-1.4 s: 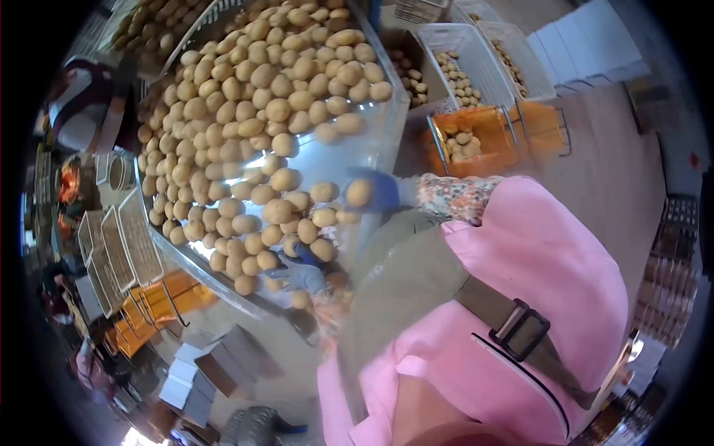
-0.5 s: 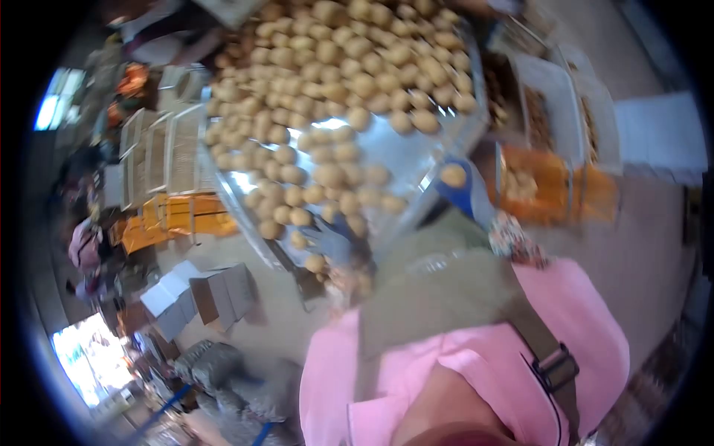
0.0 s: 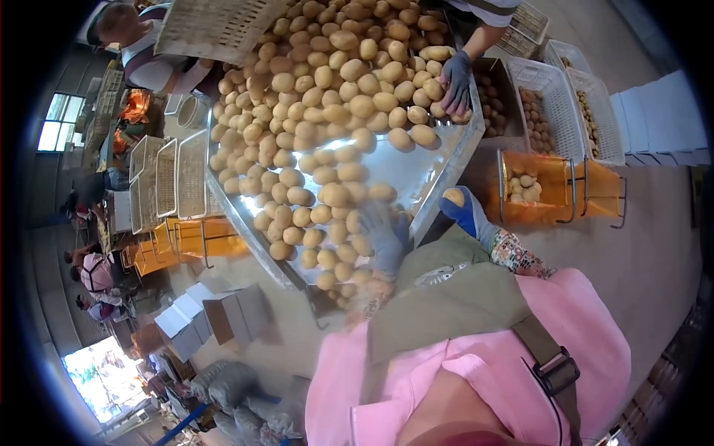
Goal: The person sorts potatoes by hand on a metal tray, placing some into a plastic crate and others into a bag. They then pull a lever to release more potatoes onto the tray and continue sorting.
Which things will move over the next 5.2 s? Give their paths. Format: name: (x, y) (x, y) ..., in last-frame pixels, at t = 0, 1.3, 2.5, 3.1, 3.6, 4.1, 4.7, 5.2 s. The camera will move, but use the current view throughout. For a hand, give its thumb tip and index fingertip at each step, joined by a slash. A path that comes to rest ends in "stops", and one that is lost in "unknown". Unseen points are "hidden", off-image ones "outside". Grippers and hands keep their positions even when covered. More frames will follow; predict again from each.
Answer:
left hand: (403, 217)/(382, 199) (407, 218)/(394, 202) (340, 243)/(315, 245) (358, 279)/(333, 282) (311, 219)/(287, 220) (372, 237)/(357, 222) (332, 244)/(306, 243) (330, 238)/(306, 230)
right hand: (441, 203)/(448, 196) (458, 174)/(445, 175) (512, 172)/(505, 162) (400, 170)/(397, 158) (332, 202)/(323, 191) (381, 222)/(363, 205) (364, 255)/(361, 250) (404, 163)/(403, 141)

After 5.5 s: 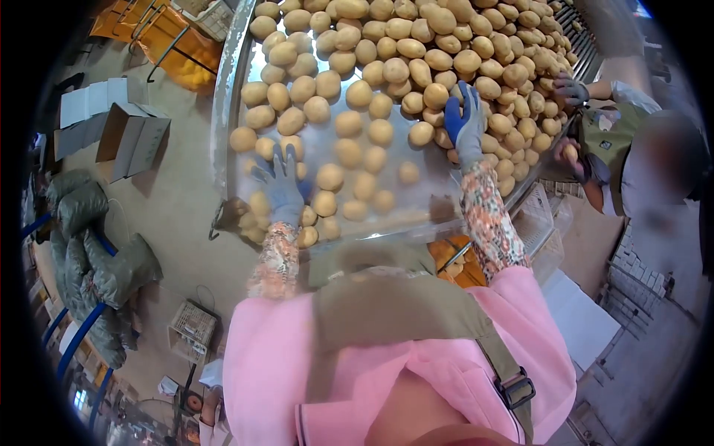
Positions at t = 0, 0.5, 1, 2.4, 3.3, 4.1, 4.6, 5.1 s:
large round potato: hidden hidden hidden (418, 200) (425, 272) (423, 262) (473, 269) hidden
left hand: (297, 180)/(289, 147) (304, 176)/(291, 149) (302, 179)/(292, 150) (301, 172)/(292, 143) (311, 188)/(293, 163) (311, 188)/(293, 163) (315, 208)/(304, 181) (319, 223)/(308, 196)
right hand: (441, 108)/(451, 89) (362, 195)/(359, 170) (386, 16)/outside (420, 208)/(419, 178) (438, 268)/(419, 252) (435, 257)/(423, 241) (458, 263)/(467, 260) (340, 233)/(333, 223)

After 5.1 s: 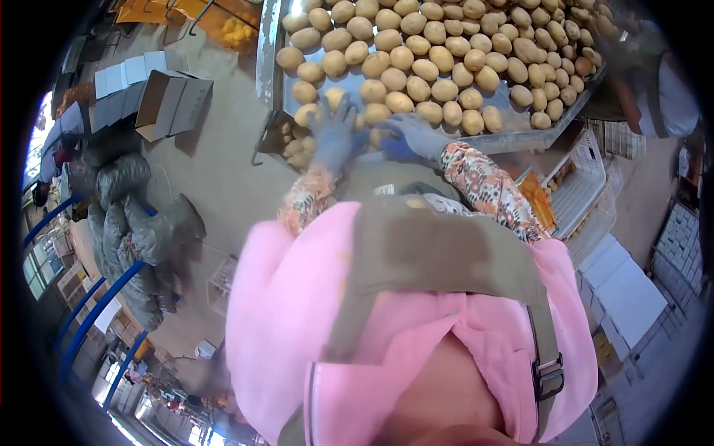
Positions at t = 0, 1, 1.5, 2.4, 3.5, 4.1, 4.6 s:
left hand: (367, 132)/(356, 106) (369, 141)/(340, 113) (409, 110)/(416, 83) (342, 138)/(324, 118) (365, 140)/(335, 129) (358, 146)/(338, 136) (364, 136)/(346, 134)
right hand: (389, 132)/(382, 126) (494, 142)/(504, 131) (437, 130)/(434, 114) (393, 119)/(381, 109) (423, 139)/(419, 121) (436, 134)/(425, 123) (431, 131)/(420, 119)

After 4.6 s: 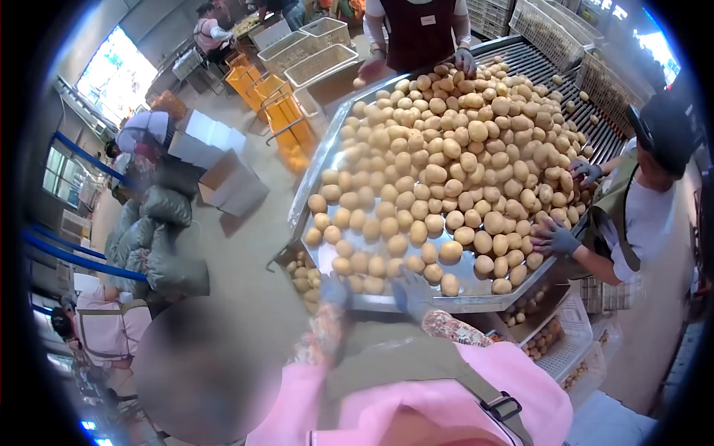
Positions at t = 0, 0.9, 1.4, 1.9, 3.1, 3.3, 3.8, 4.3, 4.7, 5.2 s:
grey-green sack of potatoes on a wire stand: (301, 279) (301, 279) (301, 279) (301, 279) (313, 284) (284, 290) (249, 308) stops
empty grey-green sack on a wire stand: (269, 393) (269, 393) (269, 393) (269, 393) (269, 393) (269, 393) (269, 393) (269, 393) (304, 389) (318, 339)
left hand: (347, 279)/(335, 274) (349, 282)/(336, 274) (312, 278)/(307, 271) (275, 272)/(271, 268) (290, 260)/(294, 260) (256, 277)/(261, 277) (237, 340)/(240, 338) (262, 364)/(262, 369) (283, 373)/(283, 378) (315, 317)/(312, 318)
right hand: (399, 288)/(393, 277) (399, 286)/(399, 278) (343, 282)/(341, 269) (278, 241)/(267, 236) (326, 251)/(325, 237) (310, 257)/(310, 240) (338, 248)/(331, 235) (321, 257)/(314, 246) (308, 260)/(302, 250) (305, 256)/(300, 248)

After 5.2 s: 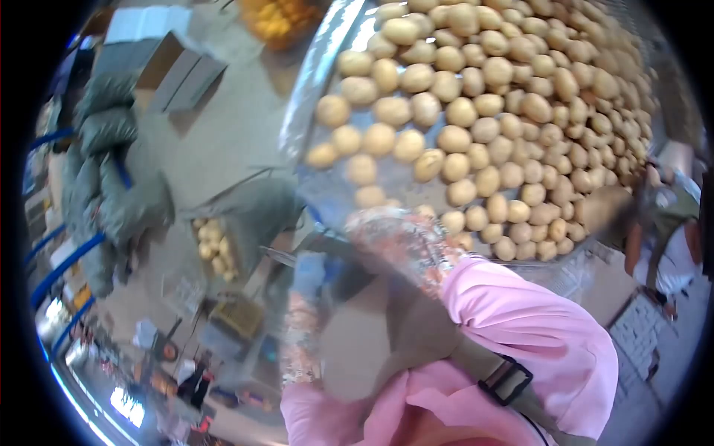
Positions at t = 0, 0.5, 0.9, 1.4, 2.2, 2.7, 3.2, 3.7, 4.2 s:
empty grey-green sack on a wire stand: (335, 284) (325, 263) (330, 259) (340, 269) (331, 215) (322, 204) (322, 204) (310, 217) (311, 212)
left hand: (329, 263)/(325, 263) (303, 211)/(300, 204) (296, 210)/(289, 200) (310, 204)/(307, 194) (302, 145)/(303, 139) (338, 258)/(333, 235) (338, 259)/(340, 254) (334, 273)/(320, 256) (340, 275)/(321, 257)
right hand: (313, 195)/(303, 182) (307, 202)/(297, 184) (305, 205)/(298, 184) (299, 204)/(300, 175) (303, 200)/(300, 177) (305, 198)/(303, 179) (309, 199)/(304, 184) (308, 197)/(304, 185) (387, 230)/(375, 216)

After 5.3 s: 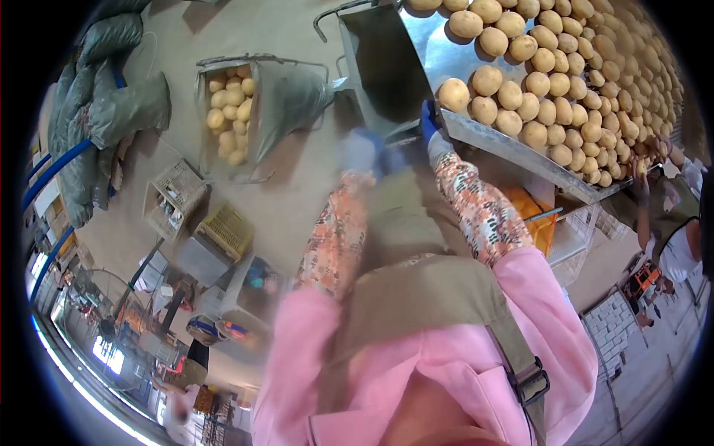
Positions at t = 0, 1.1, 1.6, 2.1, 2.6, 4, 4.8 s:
empty grey-green sack on a wire stand: (383, 72) (382, 79) (383, 83) (383, 83) (382, 75) (360, 71) (358, 68)
left hand: (376, 138)/(365, 139) (370, 131)/(368, 134) (373, 145)/(372, 143) (374, 144)/(376, 143) (370, 126)/(345, 116) (402, 142)/(387, 142) (396, 129)/(395, 123)
right hand: (456, 117)/(444, 103) (458, 119)/(448, 105) (461, 121)/(452, 108) (461, 123)/(453, 110) (441, 165)/(442, 152) (560, 175)/(569, 159) (542, 147)/(561, 136)

